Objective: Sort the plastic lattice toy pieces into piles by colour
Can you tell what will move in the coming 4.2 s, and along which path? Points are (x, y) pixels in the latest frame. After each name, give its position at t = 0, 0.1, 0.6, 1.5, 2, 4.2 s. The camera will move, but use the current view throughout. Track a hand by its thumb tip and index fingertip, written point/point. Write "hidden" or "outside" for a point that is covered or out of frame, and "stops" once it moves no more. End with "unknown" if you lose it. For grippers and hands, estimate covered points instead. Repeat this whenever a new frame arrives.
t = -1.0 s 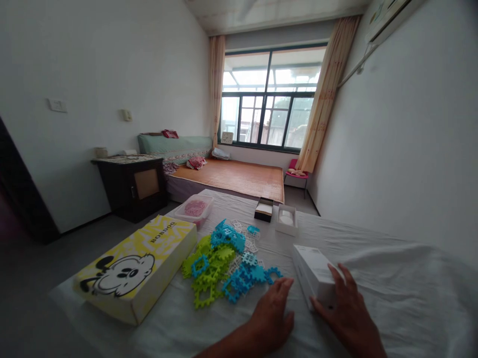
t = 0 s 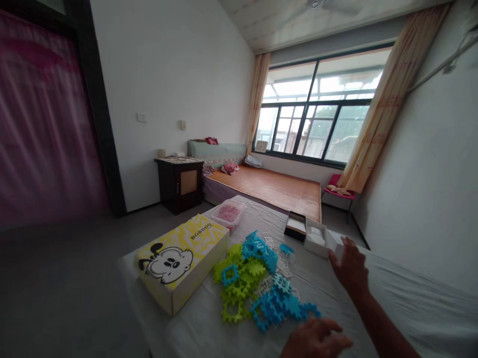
small white box: (340, 247) (350, 251) stops
yellow cartoon shoebox lid: (184, 249) (184, 249) (184, 249) (183, 260) (217, 265) hidden
white cardboard shoebox base: (187, 278) (187, 278) (187, 278) (187, 278) (187, 278) (195, 250)
bunch of grey lattice pieces: hidden hidden hidden hidden (161, 266) (198, 255)
left hand: outside/(355, 341) outside/(345, 330) (153, 251)/(157, 241) (146, 258)/(156, 249) (182, 299)/(200, 267) (188, 228)/(194, 223)
right hand: (331, 251)/(342, 239) (315, 263)/(318, 247) (290, 291)/(285, 269) (209, 287)/(208, 290) (191, 310)/(222, 265) unknown

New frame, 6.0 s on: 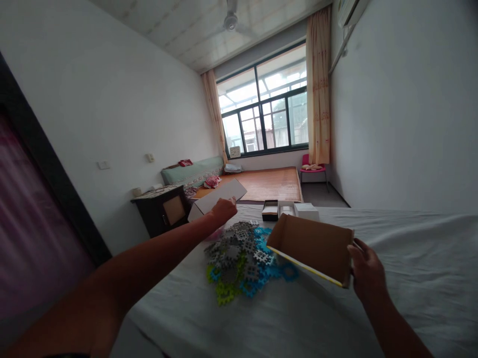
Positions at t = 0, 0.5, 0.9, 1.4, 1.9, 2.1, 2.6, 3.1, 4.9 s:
yellow cartoon shoebox lid: (311, 248) (356, 229) (321, 252) (309, 268) (330, 278) (328, 261) (343, 256) (342, 252) hidden
white cardboard shoebox base: (217, 202) (266, 258) (303, 292) (294, 313) (293, 303) (300, 301) (303, 297) (303, 297) hidden
left hand: (236, 207)/(234, 204) (241, 238)/(248, 226) (273, 272)/(280, 258) (271, 259)/(279, 256) (272, 263)/(277, 258) (285, 270)/(291, 267) (332, 344)/(346, 348) (251, 283)/(258, 245) unknown
right hand: (349, 245)/(354, 239) (377, 240)/(406, 226) (337, 278)/(327, 254) (300, 315)/(281, 300) (327, 319)/(304, 293) (339, 297)/(329, 268) (351, 279)/(353, 250) (359, 287)/(354, 259) unknown

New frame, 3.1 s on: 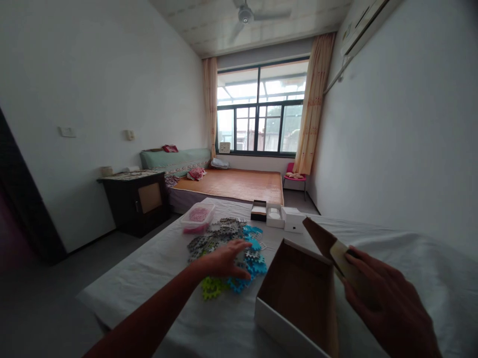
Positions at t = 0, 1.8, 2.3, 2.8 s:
yellow cartoon shoebox lid: (334, 254) hidden (320, 217) (320, 217)
white cardboard shoebox base: (297, 296) hidden (320, 231) (320, 231)

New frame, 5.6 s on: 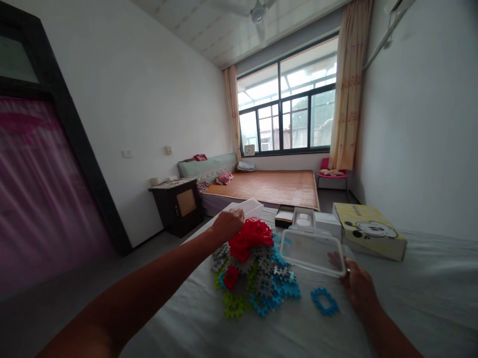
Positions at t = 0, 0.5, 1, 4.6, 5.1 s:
clear plastic container: (245, 211) (221, 204) hidden (431, 248) (431, 248)
clear plastic container lid: hidden hidden (272, 222) (433, 237) (433, 237)
bunch of red lattice pieces: (250, 240) (249, 251) stops
left hand: (238, 218)/(240, 219) (211, 209)/(216, 205) unknown

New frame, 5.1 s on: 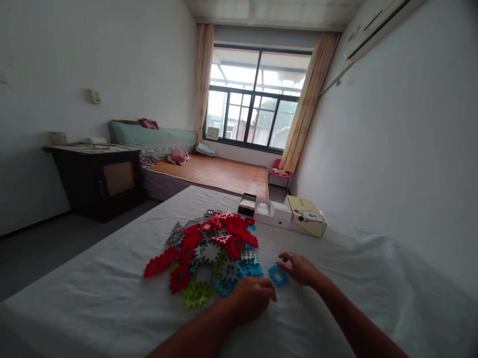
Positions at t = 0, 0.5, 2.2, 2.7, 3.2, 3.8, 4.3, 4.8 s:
pile of mixed-colour lattice pieces: (209, 257) (209, 257) (196, 256) (199, 258) (205, 260) (207, 249) (204, 242) (198, 244)
left hand: (267, 302)/(278, 306) (264, 307)/(268, 308) (188, 244)/(184, 232) (188, 247)/(186, 235) (195, 243)/(200, 232) (228, 247)/(230, 249) (250, 239)/(249, 237) (260, 231)/(259, 229)

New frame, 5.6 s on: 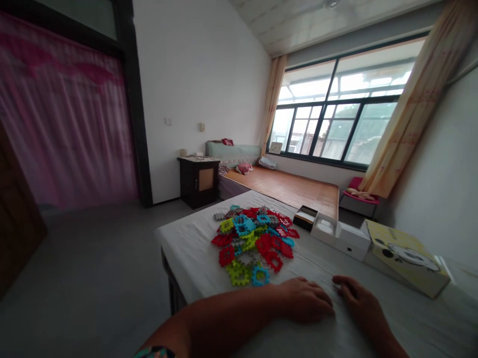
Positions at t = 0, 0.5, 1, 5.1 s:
pile of mixed-colour lattice pieces: (254, 242) (255, 245) (256, 244) (328, 289)
left hand: (324, 320)/(335, 318) (266, 222)/(271, 220) (234, 210)/(235, 216) (296, 230)/(294, 233)

